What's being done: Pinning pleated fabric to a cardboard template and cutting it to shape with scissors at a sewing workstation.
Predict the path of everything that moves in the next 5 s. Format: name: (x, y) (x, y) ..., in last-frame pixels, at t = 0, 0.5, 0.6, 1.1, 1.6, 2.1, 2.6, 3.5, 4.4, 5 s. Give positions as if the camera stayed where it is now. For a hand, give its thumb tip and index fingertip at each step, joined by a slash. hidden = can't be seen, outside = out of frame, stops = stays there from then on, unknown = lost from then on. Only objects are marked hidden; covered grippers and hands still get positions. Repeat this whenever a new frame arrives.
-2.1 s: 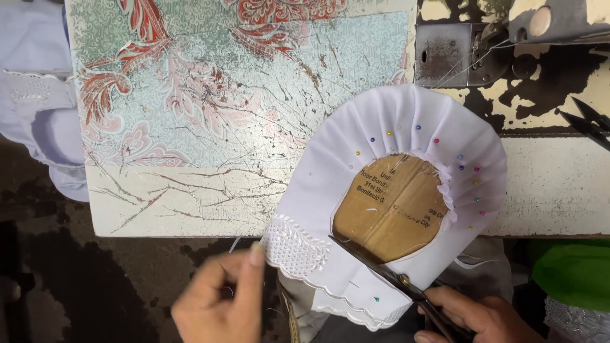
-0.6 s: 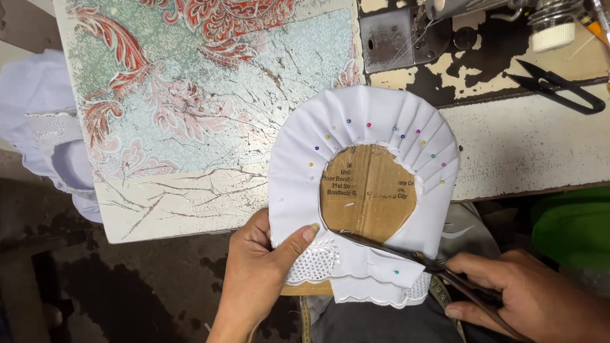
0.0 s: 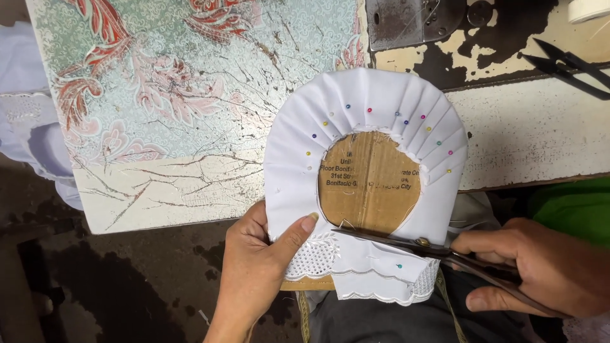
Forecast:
white pleated fabric pinned to cardboard template: (367, 183) (369, 184) (368, 185) (367, 184) (371, 185) (374, 191) (382, 193) (396, 190) (402, 190) (403, 191)
large dark tailor's scissors: (435, 251) (437, 250) (437, 250) (437, 248) (434, 257) (428, 274) (420, 278) (423, 280) (448, 291) (443, 279)
left hand: (313, 220)/(312, 205) (316, 221)/(315, 207) (315, 220)/(315, 207) (315, 221)/(314, 205) (318, 222)/(316, 207) (324, 230)/(319, 218) (331, 233)/(328, 217) (339, 223)/(341, 220) (352, 223)/(350, 213) (356, 223)/(352, 213)
right hand: (462, 304)/(456, 282) (463, 301)/(450, 273) (465, 302)/(459, 278) (465, 290)/(469, 265) (454, 307)/(457, 276) (442, 322)/(449, 295) (432, 327)/(441, 304) (433, 334)/(441, 300) outside/(466, 314) (459, 342)/(479, 311)

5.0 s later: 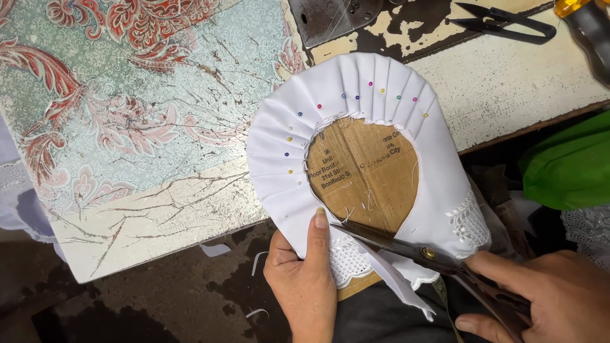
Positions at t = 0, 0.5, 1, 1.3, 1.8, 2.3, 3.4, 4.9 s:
white pleated fabric pinned to cardboard template: (361, 175) (364, 174) (369, 174) (370, 173) (376, 166) (380, 162) (376, 165) (310, 162)
large dark tailor's scissors: (435, 259) (429, 264) (422, 270) (438, 295) (444, 307) (424, 284) (421, 303) (508, 162)
left hand: (321, 216)/(318, 209) (324, 218)/(321, 209) (329, 219)/(324, 210) (326, 213)/(323, 199) (320, 201)/(318, 188) (323, 201)/(322, 190) (320, 203)/(315, 186) (250, 192)/(253, 183)
right hand: (463, 321)/(477, 284) (450, 316)/(456, 283) (437, 318)/(443, 295) (432, 308)/(433, 271) (431, 320)/(424, 281) (418, 318)/(425, 294) (404, 321)/(405, 268) (496, 229)/(511, 208)

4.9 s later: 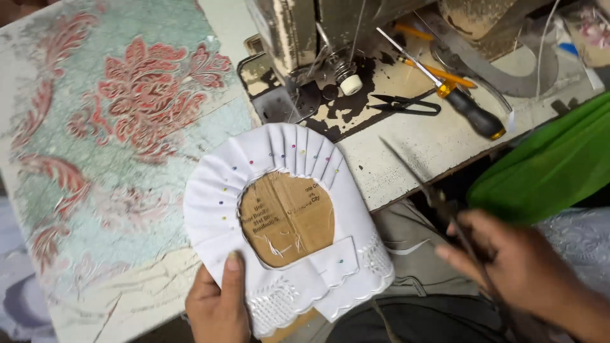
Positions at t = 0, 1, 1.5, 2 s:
white pleated fabric pinned to cardboard template: (285, 224) (225, 291) (254, 238) (259, 220)
large dark tailor's scissors: (440, 204) (385, 141) stops
left hand: (236, 256)/(239, 248) outside/(152, 326) (182, 280)/(205, 258) (197, 260)/(186, 256)
right hand: (444, 261)/(452, 241) (429, 192)/(416, 140) (317, 265)/(333, 266) (313, 243)/(340, 238)

